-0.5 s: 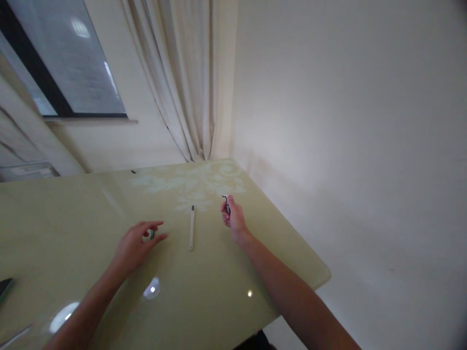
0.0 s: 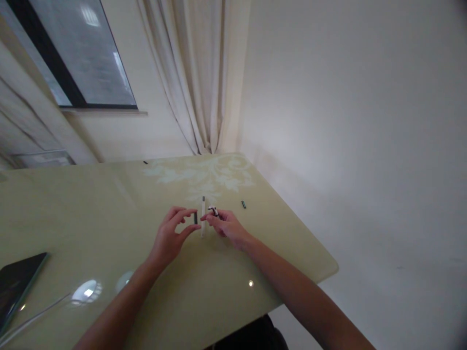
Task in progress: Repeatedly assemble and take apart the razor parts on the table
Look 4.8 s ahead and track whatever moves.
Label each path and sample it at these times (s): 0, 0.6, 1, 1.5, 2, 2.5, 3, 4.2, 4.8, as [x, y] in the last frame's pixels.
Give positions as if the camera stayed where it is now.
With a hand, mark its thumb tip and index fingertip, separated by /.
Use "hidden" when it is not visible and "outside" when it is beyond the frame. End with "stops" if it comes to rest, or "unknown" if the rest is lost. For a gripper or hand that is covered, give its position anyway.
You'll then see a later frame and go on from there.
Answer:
black and silver razor handle: [216, 213] [220, 222] [216, 234] [214, 222] [215, 224] [215, 226] [215, 226] [253, 196] [254, 198]
razor blade cartridge: [196, 218] [196, 218] [196, 219] [196, 219] [197, 221] [199, 224] [198, 223] [243, 193] [248, 192]
left hand: [197, 223]/[194, 211] [203, 221]/[207, 230] [206, 228]/[211, 230] [197, 225]/[198, 211] [200, 229]/[200, 214] [203, 231]/[201, 215] [202, 231]/[202, 215] [206, 226]/[197, 237] [200, 229]/[194, 240]
right hand: [208, 216]/[205, 220] [208, 227]/[209, 225] [209, 237]/[204, 229] [211, 224]/[203, 226] [208, 225]/[199, 227] [208, 227]/[200, 232] [207, 226]/[203, 235] [249, 195]/[249, 198] [251, 197]/[250, 202]

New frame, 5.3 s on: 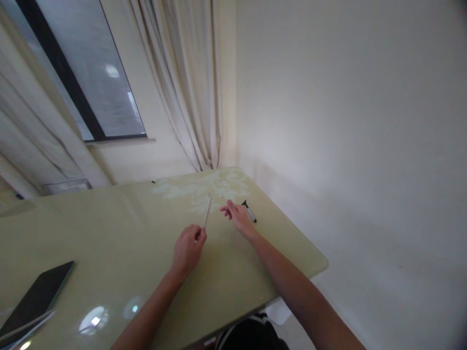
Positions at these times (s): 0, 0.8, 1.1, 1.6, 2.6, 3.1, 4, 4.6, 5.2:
razor blade cartridge: [239, 212] [239, 212] [227, 219] [210, 227] [202, 221] stops
white toothbrush with dark bristles: [207, 214] [249, 202] [241, 205] [219, 220] [219, 222] [215, 223] stops
left hand: [204, 229]/[203, 240] [240, 216]/[237, 211] [228, 220]/[224, 219] [214, 232]/[209, 223] [205, 226]/[204, 215] stops
right hand: [229, 199]/[222, 211] [249, 191]/[240, 201] [233, 201]/[230, 210] [212, 225]/[215, 228] [218, 215]/[213, 225] [214, 223]/[211, 231] stops

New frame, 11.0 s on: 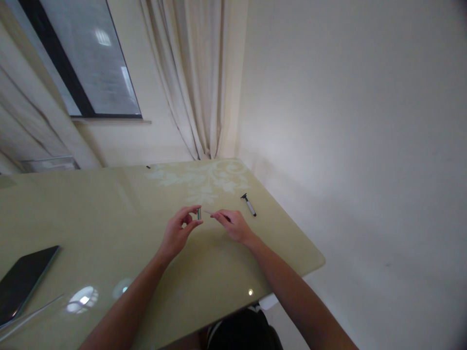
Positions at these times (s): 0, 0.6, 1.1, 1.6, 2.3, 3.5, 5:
razor blade cartridge: [199, 214] [200, 214] [201, 214] [202, 215] [201, 215] [216, 205] [237, 208]
white toothbrush with dark bristles: [218, 216] [219, 214] [218, 215] [220, 217] [217, 220] [260, 195] [262, 201]
left hand: [201, 219]/[200, 207] [202, 220]/[202, 208] [201, 219]/[202, 207] [203, 220]/[204, 207] [202, 219]/[202, 207] [218, 211]/[218, 201] [238, 210]/[238, 206]
right hand: [212, 215]/[211, 221] [213, 213]/[211, 219] [214, 214]/[211, 219] [214, 214]/[212, 219] [212, 216]/[211, 222] [254, 191]/[252, 197] [262, 199]/[261, 203]

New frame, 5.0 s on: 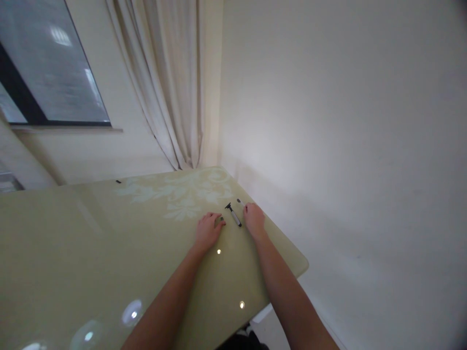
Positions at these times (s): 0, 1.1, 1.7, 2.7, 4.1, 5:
black and silver razor handle: [235, 216] [232, 214] [168, 229] [165, 235] [183, 226] [194, 225]
razor blade cartridge: [222, 219] [193, 233] [145, 239] [143, 241] [140, 245] [140, 245]
razor blade cartridge: [228, 205] [226, 206] [161, 221] [159, 222] [180, 209] [185, 211]
white toothbrush with dark bristles: [246, 209] [247, 214] [247, 214] [210, 219] [189, 233] [168, 237]
left hand: [223, 221]/[222, 217] [193, 233]/[194, 229] [145, 241]/[145, 235] [145, 242]/[145, 236] [186, 240]/[181, 246] [177, 247]/[178, 238]
right hand: [247, 207]/[245, 211] [233, 215]/[232, 212] [168, 235]/[166, 230] [213, 221]/[209, 218] [183, 222]/[184, 230] [192, 220]/[188, 225]

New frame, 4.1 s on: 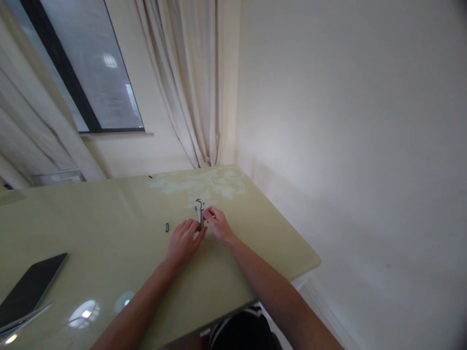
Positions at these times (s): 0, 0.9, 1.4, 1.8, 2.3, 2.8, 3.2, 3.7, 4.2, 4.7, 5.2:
black and silver razor handle: [201, 216] [210, 215] [205, 229] [204, 227] [201, 230] [202, 228] [206, 227] [245, 203] [248, 204] [219, 219] [214, 217]
razor blade cartridge: [167, 227] [167, 227] [167, 227] [167, 227] [167, 227] [167, 227] [167, 227] [167, 227] [167, 227] [167, 227] [195, 220]
razor blade cartridge: [198, 200] [202, 201] [192, 222] [192, 223] [190, 224] [189, 223] [188, 220] [231, 209] [240, 207] stops
white toothbrush with dark bristles: [205, 218] [188, 216] stops
left hand: [203, 227]/[199, 233] [196, 233]/[197, 226] [194, 228]/[196, 216] [195, 229]/[196, 218] [191, 230]/[193, 218] [193, 231]/[195, 218] [193, 227]/[194, 217] [234, 215]/[232, 209] unknown
right hand: [201, 211]/[202, 219] [208, 210]/[205, 215] [200, 222]/[204, 236] [199, 222]/[206, 233] [198, 223]/[196, 238] [198, 224]/[201, 236] [202, 217]/[201, 231] [248, 190]/[241, 199] [252, 192]/[246, 199] [215, 205]/[212, 217] [203, 219]/[201, 222]

